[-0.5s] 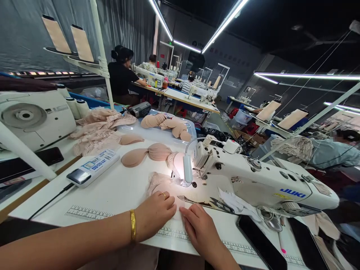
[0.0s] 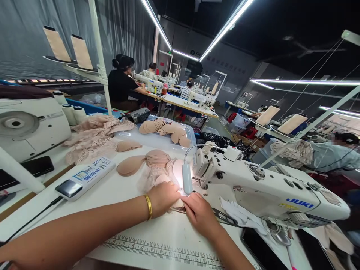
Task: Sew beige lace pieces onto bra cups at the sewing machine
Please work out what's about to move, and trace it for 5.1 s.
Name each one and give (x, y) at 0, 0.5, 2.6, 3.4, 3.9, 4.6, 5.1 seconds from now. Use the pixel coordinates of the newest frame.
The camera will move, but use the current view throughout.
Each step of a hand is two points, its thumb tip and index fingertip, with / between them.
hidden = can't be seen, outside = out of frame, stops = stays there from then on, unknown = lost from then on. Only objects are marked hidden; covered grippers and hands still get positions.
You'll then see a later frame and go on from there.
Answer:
dark metal thread snips: (224, 218) (224, 218) (224, 218) (224, 218) (224, 218) (187, 224) (206, 222)
bunch of beige lace: hidden hidden (131, 152) (128, 203) (105, 155) stops
beige lace piece: hidden hidden hidden (198, 239) (149, 213) stops
beige lace piece: hidden hidden hidden outside outside outside (94, 216)
left hand: (172, 200)/(173, 203) (179, 194)/(178, 197) (131, 170)/(128, 176) (155, 251)/(140, 253) unknown
right hand: (187, 204)/(180, 202) (190, 199)/(185, 199) (141, 237)/(152, 203) (211, 229)/(200, 220) (195, 241)/(185, 232) (191, 231)/(188, 220) (203, 228)/(203, 222)

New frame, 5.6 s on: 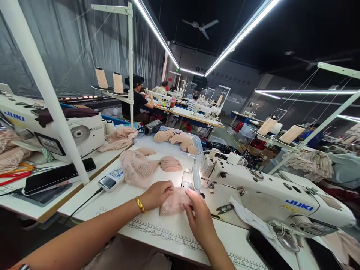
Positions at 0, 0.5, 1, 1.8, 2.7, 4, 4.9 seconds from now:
beige lace piece: (174, 202) (161, 215) (168, 214) (175, 214) (171, 181) stops
beige foam bra cup: hidden hidden (170, 166) (173, 172) (169, 180) (176, 184) (176, 186)
left hand: (172, 192)/(171, 194) (168, 187)/(159, 198) (173, 159)/(171, 157) (167, 181)/(169, 179) (159, 178)/(164, 176) (181, 196)/(178, 200) (186, 199)/(183, 200)
right hand: (187, 203)/(185, 192) (185, 213)/(178, 208) (185, 195)/(185, 204) (192, 192)/(184, 199) (185, 197)/(179, 198) (195, 199)/(188, 199) (198, 201)/(190, 200)

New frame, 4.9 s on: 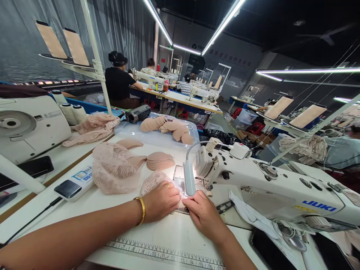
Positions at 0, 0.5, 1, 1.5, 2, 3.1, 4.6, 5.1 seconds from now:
beige lace piece: (156, 183) (162, 174) (162, 172) (162, 172) (177, 183) (168, 231) outside (186, 236)
beige foam bra cup: (164, 187) (169, 177) (169, 175) (169, 175) (177, 181) (170, 234) (177, 240) (184, 213)
left hand: (177, 203)/(173, 205) (182, 195)/(178, 195) (182, 191)/(181, 192) (181, 189)/(181, 192) (173, 182)/(177, 186) (166, 214)/(172, 206) outside (174, 224)/(170, 226)
right hand: (192, 205)/(182, 204) (194, 199)/(188, 202) (194, 199)/(191, 205) (195, 201)/(188, 203) (191, 202)/(183, 198) (183, 229)/(194, 204) (188, 221)/(180, 225) (195, 204)/(186, 207)

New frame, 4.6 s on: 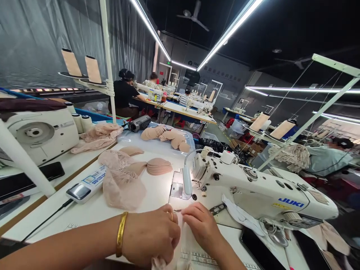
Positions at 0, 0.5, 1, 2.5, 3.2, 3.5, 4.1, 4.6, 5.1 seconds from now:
beige lace piece: (175, 259) (185, 229) (191, 228) (182, 211) (182, 205) (181, 198) (185, 203) (184, 200) (182, 197)
beige foam bra cup: (178, 232) (183, 211) (188, 212) (182, 201) (181, 198) (180, 195) (185, 202) (184, 198) (182, 195)
left hand: (163, 262)/(164, 268) (173, 223)/(171, 225) (177, 224)/(180, 227) (179, 203)/(173, 203) (174, 198)/(176, 199) (178, 206)/(176, 196) (172, 207)/(173, 206) (171, 197)/(175, 201) (174, 195)/(175, 198)
right hand: (186, 218)/(180, 221) (193, 206)/(184, 208) (195, 202)/(185, 201) (197, 203)/(194, 209) (198, 198)/(192, 194) (186, 206)/(183, 204) (199, 198)/(194, 204) (193, 199)/(186, 194) (194, 198)/(187, 193)

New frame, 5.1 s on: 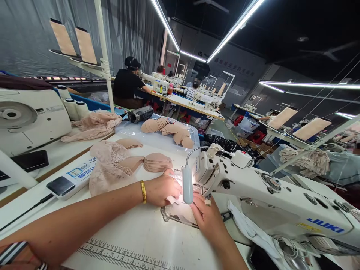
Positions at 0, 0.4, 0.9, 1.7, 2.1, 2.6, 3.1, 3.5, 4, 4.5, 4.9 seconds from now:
beige lace piece: (180, 202) (179, 203) (179, 203) (175, 186) (176, 182) (173, 176) (175, 174) stops
beige lace piece: (112, 178) (112, 178) (112, 178) (112, 178) (112, 178) (112, 178) (117, 228) outside outside (125, 247) (131, 244)
beige foam bra cup: (180, 200) (179, 200) (180, 199) (176, 184) (177, 180) (175, 174) stops
left hand: (171, 198)/(172, 202) (170, 198)/(171, 201) (169, 200)/(173, 203) (174, 215)/(170, 216) (175, 203)/(172, 208) (175, 212)/(175, 206) unknown
right hand: (194, 203)/(187, 196) (198, 200)/(194, 202) (198, 201)/(194, 202) (187, 215)/(182, 220) (189, 208)/(185, 209) (191, 206)/(186, 204) (171, 226)/(164, 223) (161, 227)/(157, 226) (175, 223)/(171, 221) (165, 206)/(166, 202) (172, 203)/(172, 198)

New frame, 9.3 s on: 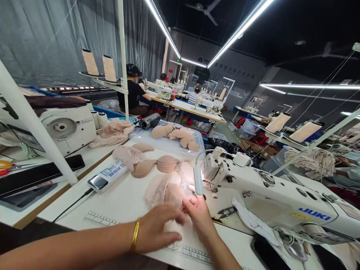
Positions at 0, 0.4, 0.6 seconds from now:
beige lace piece: (164, 191) (168, 220) (172, 225)
beige foam bra cup: (174, 195) (169, 228) (173, 228)
left hand: (181, 231)/(185, 222) (166, 198)/(166, 197) (166, 196)/(171, 204)
right hand: (184, 197)/(187, 187) (177, 230)/(187, 207) (183, 225)/(193, 205)

